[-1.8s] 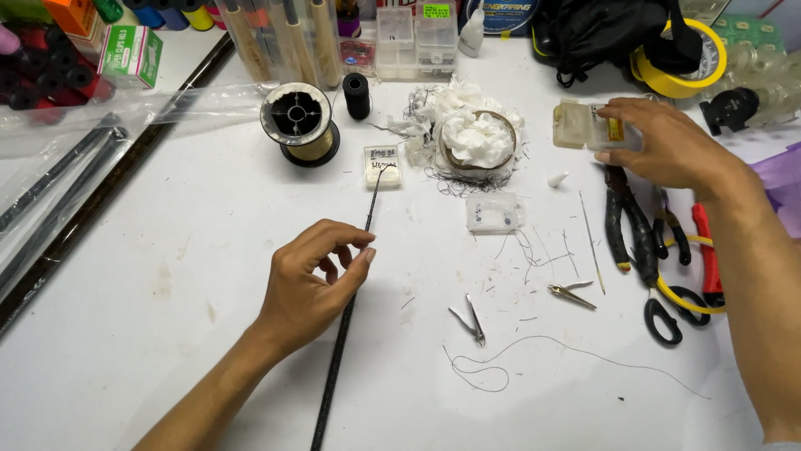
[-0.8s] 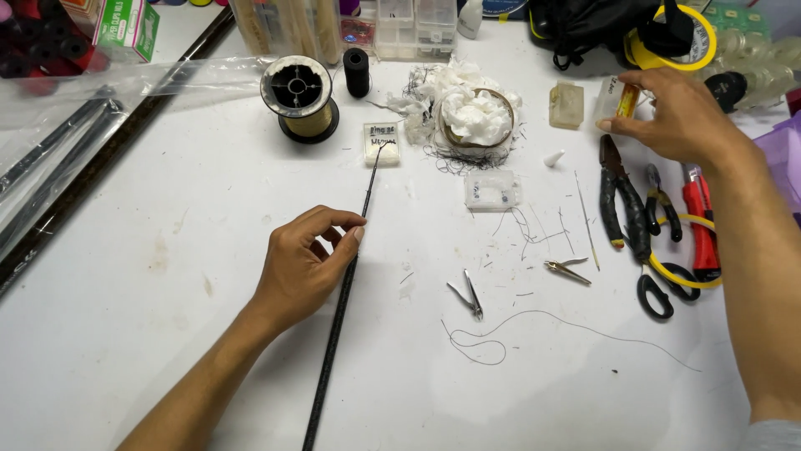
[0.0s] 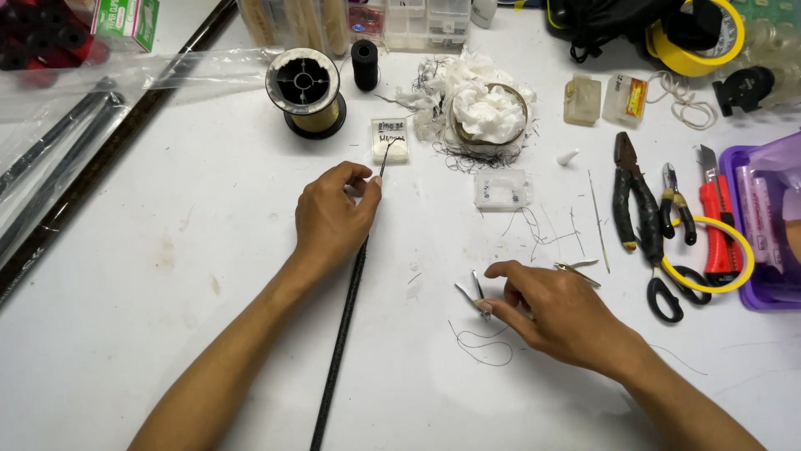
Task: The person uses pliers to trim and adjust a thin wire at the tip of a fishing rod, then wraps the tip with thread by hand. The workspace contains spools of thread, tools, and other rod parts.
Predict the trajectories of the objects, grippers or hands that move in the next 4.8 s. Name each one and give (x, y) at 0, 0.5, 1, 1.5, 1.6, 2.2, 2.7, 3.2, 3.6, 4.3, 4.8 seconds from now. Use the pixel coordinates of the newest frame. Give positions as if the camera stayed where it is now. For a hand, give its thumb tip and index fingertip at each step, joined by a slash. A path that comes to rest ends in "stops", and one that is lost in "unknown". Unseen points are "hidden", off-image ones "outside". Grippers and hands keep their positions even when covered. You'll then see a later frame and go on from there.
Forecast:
silver nail clipper: (477, 297) (473, 286) (507, 253) (533, 243) (525, 245) (518, 244) (508, 249) (509, 250) (508, 251) (527, 218) (543, 189)
left hand: (373, 183)/(368, 180) (388, 176)/(377, 180) (379, 179)/(382, 170) (379, 187)/(383, 164) (375, 191)/(384, 160) (377, 192)/(387, 151) (382, 190)/(388, 145) (395, 164)/(389, 147) (385, 148)/(389, 146) (391, 150)/(398, 150) (408, 155)/(412, 157)
right hand: (491, 304)/(491, 278) (474, 299)/(482, 294) (504, 276)/(514, 276) (533, 246)/(532, 250) (527, 251)/(536, 231) (517, 259)/(529, 239) (507, 266)/(520, 246) (509, 264)/(519, 246) (511, 262)/(519, 247) (528, 229)/(543, 215) (546, 197)/(561, 186)

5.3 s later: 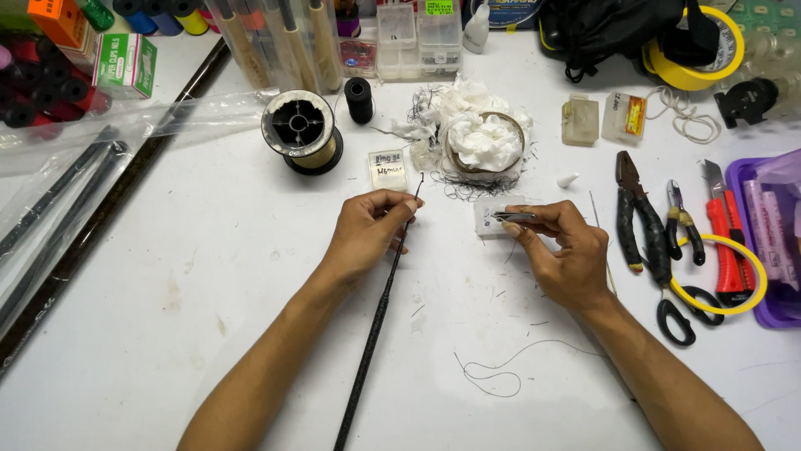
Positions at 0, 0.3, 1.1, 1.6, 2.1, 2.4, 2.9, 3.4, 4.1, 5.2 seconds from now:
black fishing rod with wooden handle: (363, 370) (366, 367) (371, 369) (389, 372) (393, 379) stops
silver nail clipper: (516, 217) (511, 215) (515, 217) (508, 235) (499, 242) (498, 244) (499, 248) (495, 250) stops
left hand: (415, 207)/(419, 205) (420, 211)/(422, 206) (421, 215)/(425, 208) (449, 239)/(453, 232) (453, 244)/(456, 240) (457, 246)/(460, 242) stops
right hand: (511, 224)/(523, 213) (509, 224)/(519, 213) (511, 226)/(522, 214) (506, 247)/(526, 233) (498, 254)/(517, 243) (497, 256)/(518, 246) (497, 258)/(520, 247) (492, 263)/(512, 252) stops

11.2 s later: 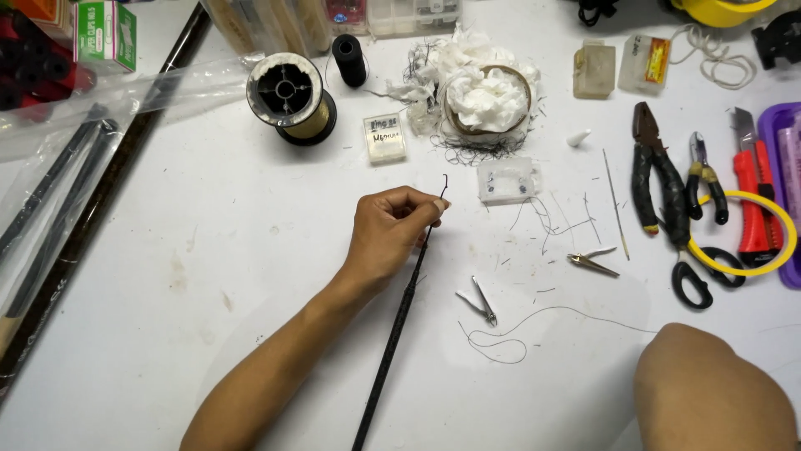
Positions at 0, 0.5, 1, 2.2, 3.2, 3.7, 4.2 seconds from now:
left hand: (440, 207)/(444, 205) (442, 208)/(447, 206) (444, 209)/(445, 220) (452, 204)/(455, 212) stops

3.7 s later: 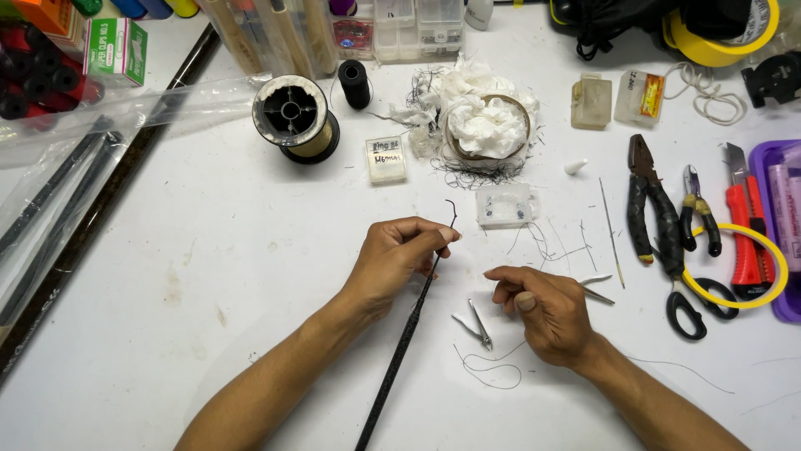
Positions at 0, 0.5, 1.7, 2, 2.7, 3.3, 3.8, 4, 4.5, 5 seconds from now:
left hand: (449, 233)/(454, 235) (448, 233)/(453, 235) (461, 241)/(459, 234) (459, 238)/(460, 233) (452, 233)/(459, 232) (452, 234)/(458, 233) (452, 235)/(458, 234) (453, 235)/(461, 234) (466, 245)/(465, 236) (462, 244)/(462, 237)
right hand: (528, 292)/(489, 275) (530, 292)/(491, 275) (524, 295)/(487, 278) (524, 296)/(486, 278) (526, 295)/(486, 277) (528, 296)/(487, 277) (533, 294)/(489, 275) (534, 294)/(491, 275) (531, 294)/(488, 275) (502, 301)/(483, 282)

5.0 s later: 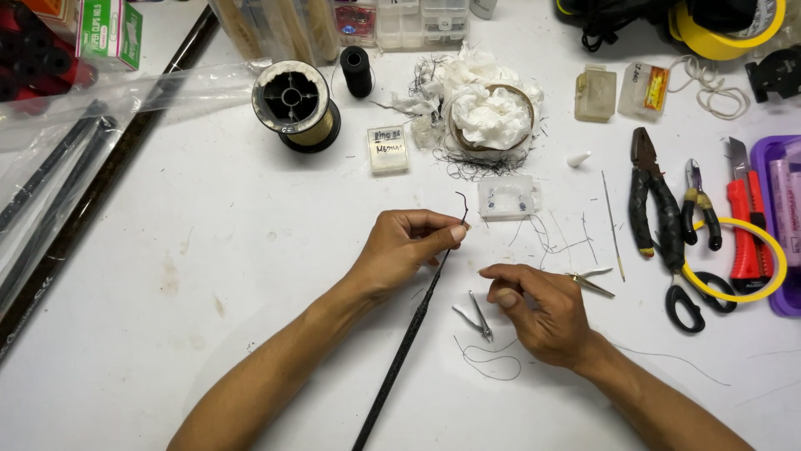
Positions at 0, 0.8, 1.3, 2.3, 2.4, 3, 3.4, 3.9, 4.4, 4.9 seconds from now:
black fishing rod with wooden handle: (393, 370) (380, 385) (367, 379) (339, 380) (337, 376) (325, 363) (335, 363) (338, 364) (338, 364) (347, 362)
silver nail clipper: (478, 322) (478, 322) (478, 322) (478, 322) (478, 322) (478, 322) (470, 320) (585, 231) (616, 187) (616, 228)
left hand: (464, 233)/(464, 227) (458, 238)/(456, 241) (441, 263)/(442, 249) (323, 417)/(332, 385) (321, 411)/(328, 378) (313, 403)/(316, 371) (323, 406)/(327, 373) (327, 410)/(331, 374) (328, 408)/(334, 374) (337, 407)/(343, 371)
right hand: (504, 291)/(485, 272) (389, 332)/(379, 368) (388, 323)/(372, 350) (372, 319)/(354, 345) (382, 326)/(367, 341) (505, 367)/(508, 350) (471, 347)/(475, 339) (587, 249)/(587, 236) (619, 185)/(624, 169) (526, 367)/(523, 355)

